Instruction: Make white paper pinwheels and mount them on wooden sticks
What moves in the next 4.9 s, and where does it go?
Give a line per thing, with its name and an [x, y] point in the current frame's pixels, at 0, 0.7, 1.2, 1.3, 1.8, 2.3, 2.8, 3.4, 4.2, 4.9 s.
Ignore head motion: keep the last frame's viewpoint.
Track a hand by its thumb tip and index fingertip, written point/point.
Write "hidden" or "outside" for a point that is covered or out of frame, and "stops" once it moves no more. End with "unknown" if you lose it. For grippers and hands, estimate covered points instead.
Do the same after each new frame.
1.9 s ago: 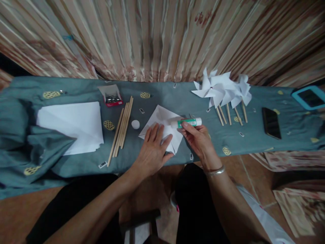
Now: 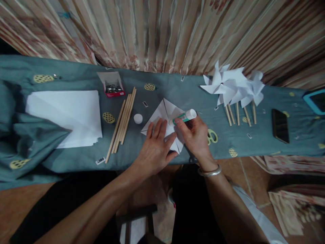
right hand: [176, 119]/[180, 122] [172, 119]/[176, 121] [170, 121]/[174, 121] [170, 121]/[174, 121] [170, 123]/[175, 124] [172, 124]/[176, 125] [174, 125]/[177, 124] [175, 124]/[179, 124] [174, 121]/[178, 120] [171, 120]/[175, 120]

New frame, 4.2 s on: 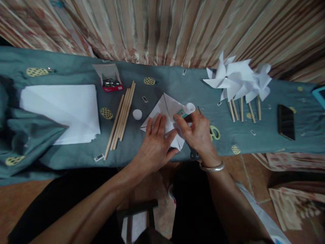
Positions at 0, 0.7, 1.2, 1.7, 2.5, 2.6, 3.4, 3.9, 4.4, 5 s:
green and white glue stick: [184, 113] [180, 112] [184, 114] [197, 115] [187, 123] [188, 123] [185, 128] [173, 133] [142, 123] [109, 112]
white glue stick cap: [137, 114] [137, 114] [137, 114] [137, 114] [161, 127] [163, 127] [163, 127] [157, 136] [129, 131] [99, 125]
left hand: [176, 149]/[177, 131] [176, 150]/[176, 131] [176, 150]/[177, 130] [174, 147]/[176, 126] [166, 133]/[159, 120] [167, 134]/[160, 121] [167, 136]/[161, 121] [169, 146]/[165, 130] unknown
right hand: [175, 117]/[179, 116] [172, 115]/[176, 116] [178, 114]/[178, 120] [200, 109]/[195, 112] [194, 127]/[192, 123] [194, 129]/[192, 123] [189, 134]/[186, 124] [177, 140]/[174, 131] [175, 134]/[171, 125] [174, 136]/[170, 128]

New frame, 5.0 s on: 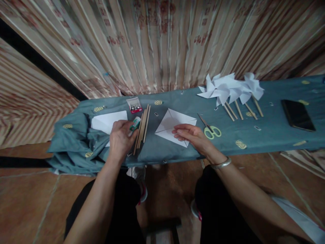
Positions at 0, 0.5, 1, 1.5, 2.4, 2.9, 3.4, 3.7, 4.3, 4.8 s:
left hand: [139, 130]/[136, 126] [164, 139]/[165, 135] [177, 141]/[177, 139] [176, 137]/[177, 136] [174, 136]/[177, 134] [174, 135]/[177, 133] [174, 135]/[177, 134] [174, 137]/[177, 134] [170, 135]/[173, 132] [173, 137]/[174, 130]
right hand: [177, 131]/[175, 128] [184, 128]/[182, 127] [190, 136]/[181, 134] [182, 133]/[182, 133] [182, 129]/[178, 129] [183, 132]/[175, 126] [180, 134]/[171, 126] [181, 136]/[172, 126] [191, 121]/[190, 116] [191, 130]/[190, 125]

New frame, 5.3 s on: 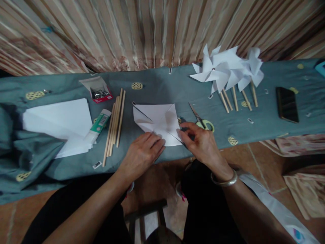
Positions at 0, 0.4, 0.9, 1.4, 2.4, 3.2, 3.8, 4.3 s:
left hand: [163, 148]/[164, 143] [160, 145]/[161, 141] [160, 145]/[161, 142] [160, 147]/[165, 140] [160, 145]/[164, 140] [160, 146]/[163, 142] [159, 147]/[164, 140] [156, 147]/[164, 141]
right hand: [181, 131]/[179, 126] [183, 136]/[172, 126] [173, 136]/[168, 133] [164, 130]/[163, 130] [164, 130]/[162, 130] [163, 136]/[153, 129] [175, 124]/[170, 109] [177, 114]/[178, 99]

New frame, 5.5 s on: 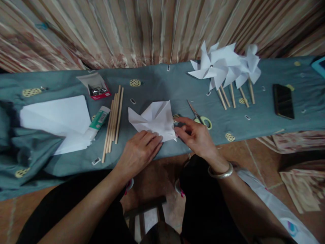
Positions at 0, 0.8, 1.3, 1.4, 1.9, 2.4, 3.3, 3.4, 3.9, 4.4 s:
white slit paper square for a pinwheel: [154, 123] [155, 124] [155, 125] [155, 125] [155, 124] [154, 125] [157, 124] [157, 124] [158, 121] [162, 120]
left hand: [159, 145]/[162, 138] [156, 147]/[162, 141] [156, 144]/[161, 140] [155, 144]/[161, 139] [156, 143]/[161, 139] [155, 143]/[160, 140] [156, 146]/[159, 141] [156, 146]/[159, 141] [147, 134]/[152, 131] [160, 139]/[162, 131]
right hand: [176, 129]/[173, 122] [164, 132]/[162, 131] [165, 133]/[160, 133] [164, 133]/[160, 133] [166, 134]/[155, 128] [165, 137]/[153, 129] [175, 126]/[165, 110] [176, 120]/[171, 104] [183, 117]/[182, 106] [181, 134]/[178, 125]

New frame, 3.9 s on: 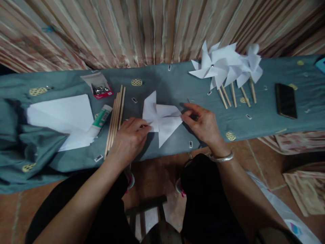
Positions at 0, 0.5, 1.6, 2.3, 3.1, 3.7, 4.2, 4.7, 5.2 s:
left hand: [148, 132]/[152, 129] [160, 137]/[162, 129] [163, 134]/[165, 132] [159, 133]/[164, 129] [157, 131]/[163, 128] [157, 130]/[163, 128] [157, 131]/[163, 128] [158, 131]/[163, 127] [142, 124]/[145, 120]
right hand: [184, 115]/[182, 105] [181, 133]/[178, 124] [176, 128]/[171, 123] [170, 123]/[166, 119] [169, 127]/[161, 121] [167, 127]/[159, 119] [167, 127]/[155, 118] [165, 129]/[156, 118] [161, 130]/[156, 120]

